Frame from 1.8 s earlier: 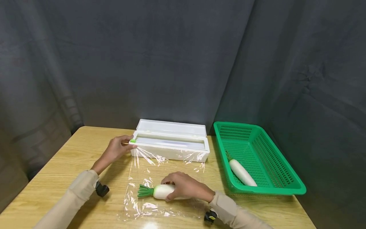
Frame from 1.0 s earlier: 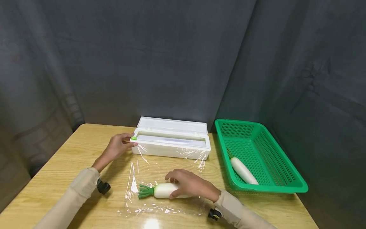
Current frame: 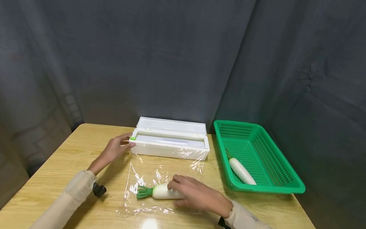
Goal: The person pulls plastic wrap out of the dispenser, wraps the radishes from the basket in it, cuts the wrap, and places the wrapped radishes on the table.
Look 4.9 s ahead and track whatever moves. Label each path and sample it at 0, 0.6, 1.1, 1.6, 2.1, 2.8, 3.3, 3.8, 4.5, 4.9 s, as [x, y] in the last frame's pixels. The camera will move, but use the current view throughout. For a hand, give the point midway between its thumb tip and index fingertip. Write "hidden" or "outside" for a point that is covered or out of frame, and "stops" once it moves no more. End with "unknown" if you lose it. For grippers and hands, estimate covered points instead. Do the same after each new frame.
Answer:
left hand: [133, 139] [134, 188] [129, 215] [123, 220] [126, 211] [125, 197] [130, 182] [134, 177] [150, 205] [149, 199]
right hand: [173, 201] [192, 218] [195, 216] [200, 214] [202, 209] [202, 196] [202, 189] [201, 187] [191, 195] [195, 194]

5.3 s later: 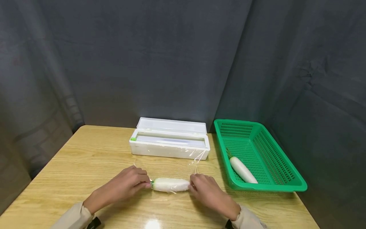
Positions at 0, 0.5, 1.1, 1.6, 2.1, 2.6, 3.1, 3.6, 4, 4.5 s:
white radish with green stalks: [166, 184] [167, 183] [167, 182] [167, 182] [167, 181] [165, 179] [167, 176] [168, 174] [167, 172] [167, 171]
sheet of clear plastic wrap: [167, 175] [167, 174] [167, 174] [167, 173] [168, 173] [167, 171] [167, 169] stops
left hand: [152, 188] [150, 181] [151, 177] [163, 177] [163, 183] [164, 180] [164, 175] [163, 174] stops
right hand: [193, 190] [191, 179] [182, 185] [180, 186] [181, 184] [177, 180] [177, 177] [177, 176] [176, 174] [176, 173]

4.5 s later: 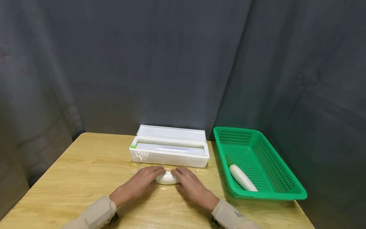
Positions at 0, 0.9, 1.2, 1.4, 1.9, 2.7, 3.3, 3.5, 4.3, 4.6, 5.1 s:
sheet of clear plastic wrap: [167, 174] [164, 172] [162, 172] [162, 173] [162, 173] [161, 172] [159, 172] stops
left hand: [162, 180] [164, 176] [158, 175] [153, 175] [152, 173] [136, 148] stops
right hand: [176, 180] [174, 178] [173, 177] [173, 178] [173, 177] [171, 174] [161, 169] [155, 161] [135, 148] [132, 146] [136, 148]

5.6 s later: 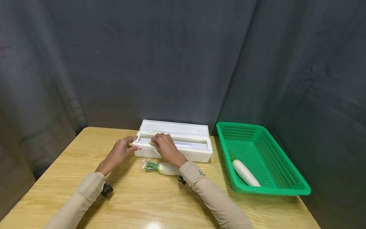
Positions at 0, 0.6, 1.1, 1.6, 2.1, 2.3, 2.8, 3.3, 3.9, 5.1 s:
small green slide cutter: [151, 143] [166, 144] hidden hidden hidden hidden hidden [209, 150] stops
right hand: [151, 146] [166, 147] [164, 146] [172, 147] [190, 148] [197, 148] [205, 148] [196, 151] [176, 169] [176, 179]

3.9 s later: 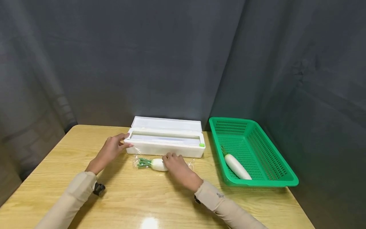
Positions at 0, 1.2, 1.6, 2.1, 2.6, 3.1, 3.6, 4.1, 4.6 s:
white radish with green stalks: [162, 165] [163, 168] [162, 169] [162, 170] [163, 174] [164, 175] [166, 172] [166, 172] [166, 168]
sheet of clear plastic wrap: [162, 164] [162, 167] [162, 167] [162, 169] [163, 173] [164, 174] [166, 172] [166, 171] [166, 167]
left hand: [131, 140] [130, 139] [160, 171] [160, 173] [161, 177] [161, 178] [162, 175] [161, 173] [163, 171]
right hand: [170, 165] [170, 176] [170, 176] [169, 177] [170, 182] [174, 179] [176, 178] [177, 178] [174, 171]

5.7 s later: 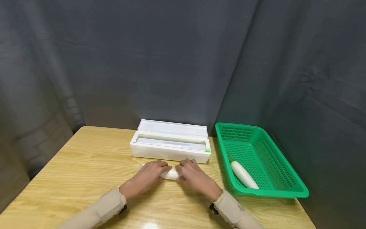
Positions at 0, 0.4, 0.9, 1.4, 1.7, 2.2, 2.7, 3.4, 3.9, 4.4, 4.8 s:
left hand: [167, 174] [169, 174] [170, 174] [169, 172] [170, 168] [169, 170] [166, 176] [164, 173] [157, 178] [157, 177] [157, 174]
right hand: [179, 179] [183, 174] [182, 177] [191, 174] [192, 175] [195, 170] [193, 176] [182, 174] [182, 181] stops

